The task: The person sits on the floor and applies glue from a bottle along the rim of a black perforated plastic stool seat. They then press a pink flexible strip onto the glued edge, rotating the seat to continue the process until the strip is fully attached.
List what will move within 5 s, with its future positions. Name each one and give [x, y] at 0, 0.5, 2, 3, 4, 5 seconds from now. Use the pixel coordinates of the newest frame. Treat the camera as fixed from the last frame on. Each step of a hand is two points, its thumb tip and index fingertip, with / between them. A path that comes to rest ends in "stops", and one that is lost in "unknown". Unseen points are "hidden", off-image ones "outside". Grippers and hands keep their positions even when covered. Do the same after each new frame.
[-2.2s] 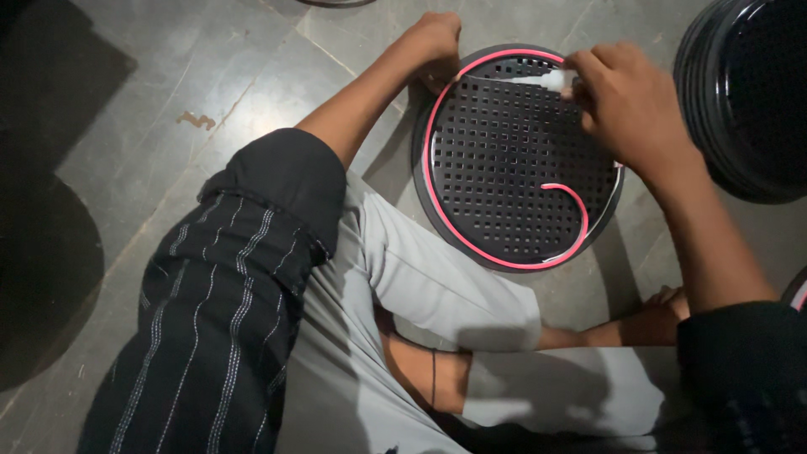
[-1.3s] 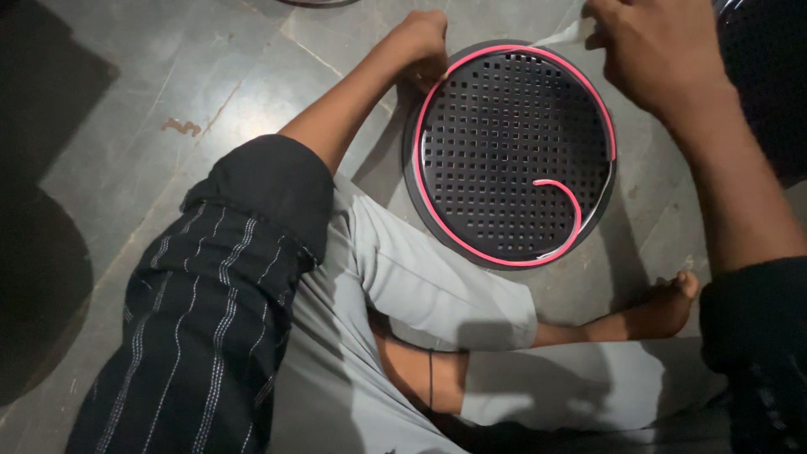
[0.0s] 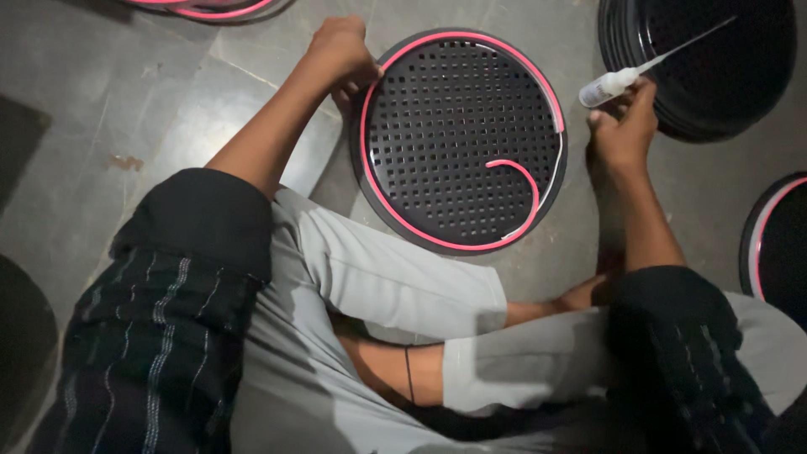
black perforated stool seat: [459, 141] [460, 143] [459, 125] [456, 127] hidden hidden
pink flexible strip with white wire: [390, 211] [395, 211] [390, 193] [387, 185] [391, 182] [393, 176]
left hand: [376, 76]/[353, 66] [389, 58]/[368, 45] unknown
right hand: [599, 115]/[623, 91] [547, 165]/[577, 165] [538, 198]/[577, 161] [546, 187]/[563, 168] [577, 172]/[592, 176] [565, 176]/[575, 173]

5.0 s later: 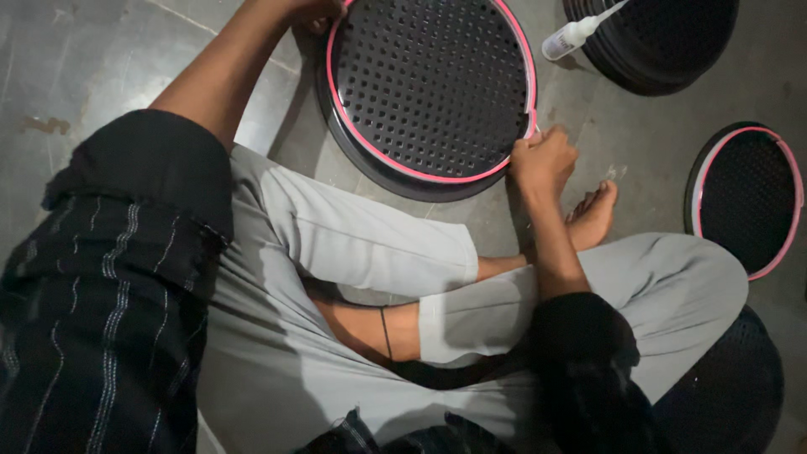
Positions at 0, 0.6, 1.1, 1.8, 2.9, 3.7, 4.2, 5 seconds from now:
white glue bottle with long nozzle: [567, 39] [567, 39] [566, 49] [441, 69] hidden [412, 41] [564, 41] [560, 64]
pink flexible strip with white wire: [361, 143] [358, 159] [375, 180] [383, 175] [385, 175] [387, 174] [369, 173] [357, 165]
right hand: [534, 139]/[544, 136] [552, 113]/[547, 120] [555, 57]/[571, 40] [445, 81]/[446, 57] unknown

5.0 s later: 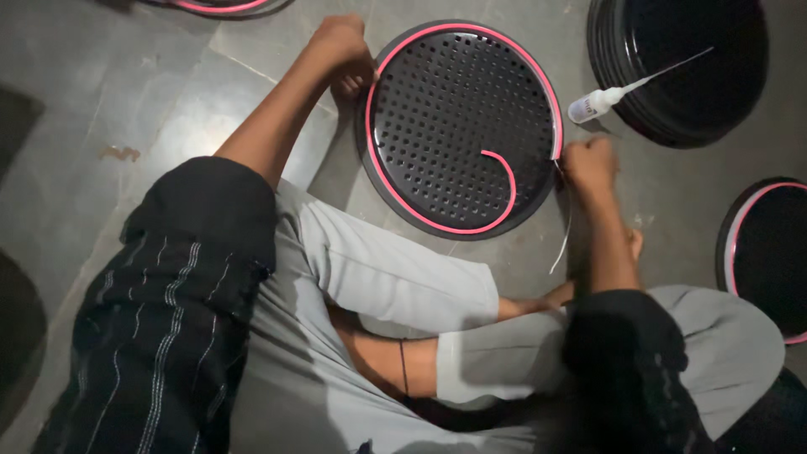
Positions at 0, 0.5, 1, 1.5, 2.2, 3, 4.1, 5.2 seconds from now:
white glue bottle with long nozzle: [593, 105] [593, 105] [593, 105] [593, 105] [593, 105] [593, 105] [594, 98] [470, 30]
black perforated stool seat: [459, 129] [454, 125] [456, 135] [463, 131] [471, 123] [474, 125] [466, 133] [475, 122]
pink flexible strip with white wire: [392, 192] [380, 184] [381, 188] [383, 182] [389, 185] [397, 171] [390, 184] [403, 178]
left hand: [373, 80]/[357, 73] [399, 29]/[394, 21] [378, 58]/[364, 35] [387, 46]/[379, 32] [386, 65]/[380, 57] [386, 66]/[385, 58] [377, 76]/[374, 66] [384, 71]/[387, 72]
right hand: [581, 146]/[584, 152] [553, 184]/[550, 200] [554, 175]/[563, 183] [549, 183]/[567, 186] [470, 222]/[466, 207] [483, 229]/[496, 218] [584, 102]/[606, 81] [499, 31]/[489, 30]

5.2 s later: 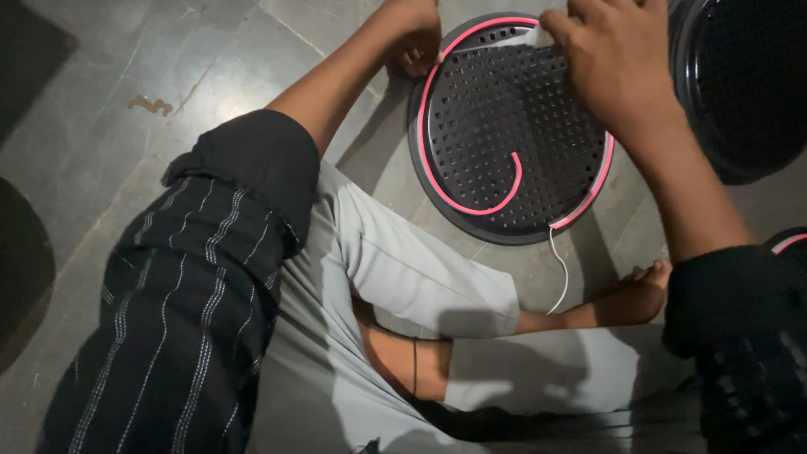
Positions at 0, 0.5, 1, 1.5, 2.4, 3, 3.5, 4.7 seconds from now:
white glue bottle with long nozzle: [547, 35] [548, 18] [566, 31] [642, 73] [677, 156] stops
black perforated stool seat: [511, 129] [512, 131] [510, 131] [512, 136] [506, 129] [529, 116] [522, 118] [518, 121]
pink flexible strip with white wire: [429, 177] [429, 178] [425, 177] [425, 178] [414, 152] [437, 127] [436, 129] [422, 135]
left hand: [426, 65]/[428, 66] [428, 68]/[426, 69] [430, 65]/[422, 68] [425, 74]/[415, 70] [418, 67]/[411, 60] [465, 27]/[455, 14] [458, 44]/[447, 32] [458, 30]/[444, 38]
right hand: [571, 40]/[560, 38] [589, 24]/[577, 18] [596, 38]/[583, 29] [640, 99]/[649, 80] [624, 182]/[649, 190] [574, 199]/[581, 209] [499, 216]/[506, 207] [545, 194]/[545, 188]

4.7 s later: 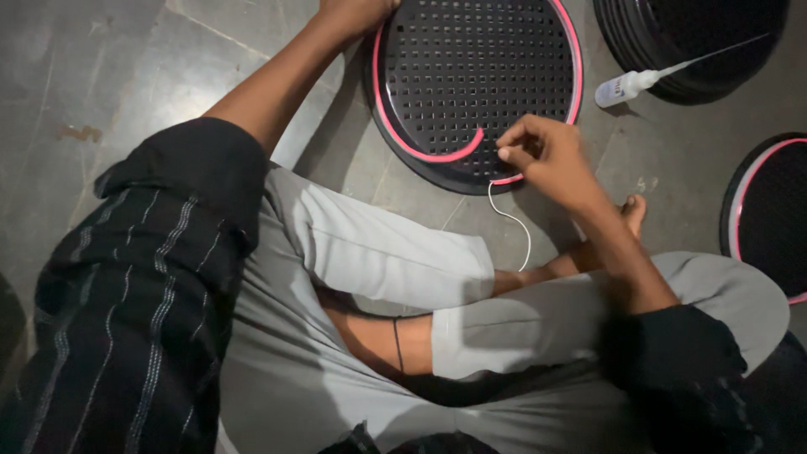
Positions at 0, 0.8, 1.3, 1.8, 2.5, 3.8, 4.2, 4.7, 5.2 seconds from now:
white glue bottle with long nozzle: [623, 87] [624, 98] [489, 49] outside hidden [630, 119] stops
pink flexible strip with white wire: [381, 112] [387, 115] [389, 107] [391, 109] [393, 112] [392, 104] [389, 103] [384, 84] [388, 88]
left hand: outside/[386, 7] [383, 30]/[378, 15] [388, 26]/[376, 22] [384, 27]/[382, 28] [390, 28]/[380, 29] [387, 30]/[375, 29] [382, 29]/[374, 23] outside [378, 14]/[373, 10]
right hand: [503, 151]/[503, 145] [609, 88]/[633, 73] [503, 66]/[490, 40] [498, 11]/outside unknown

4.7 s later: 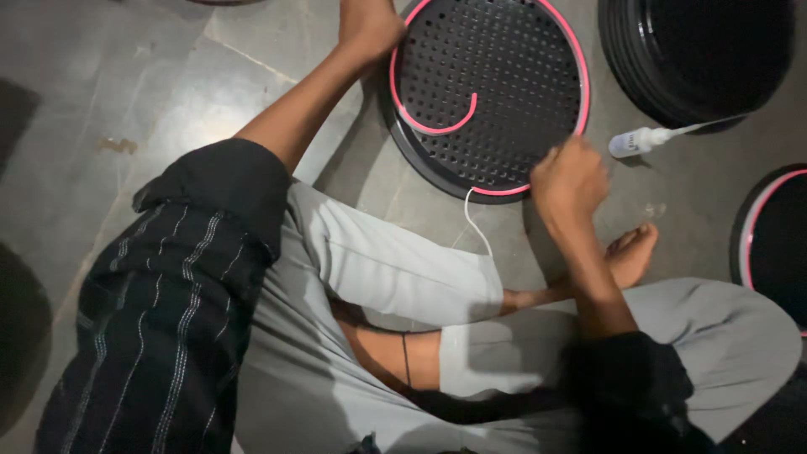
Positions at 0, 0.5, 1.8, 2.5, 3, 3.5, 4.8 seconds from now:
white glue bottle with long nozzle: [637, 143] [637, 143] [637, 143] [637, 143] [625, 140] [634, 96] [473, 4]
left hand: [391, 20]/[387, 14] [392, 33]/[387, 29] [391, 69]/[398, 35] [392, 73]/[399, 37] [393, 59]/[395, 32] stops
right hand: [548, 159]/[561, 156] [454, 157]/[464, 147] [447, 180]/[431, 159] [446, 175]/[445, 169] [599, 155]/[630, 156] [607, 106]/[640, 96] [513, 11]/[505, 2]

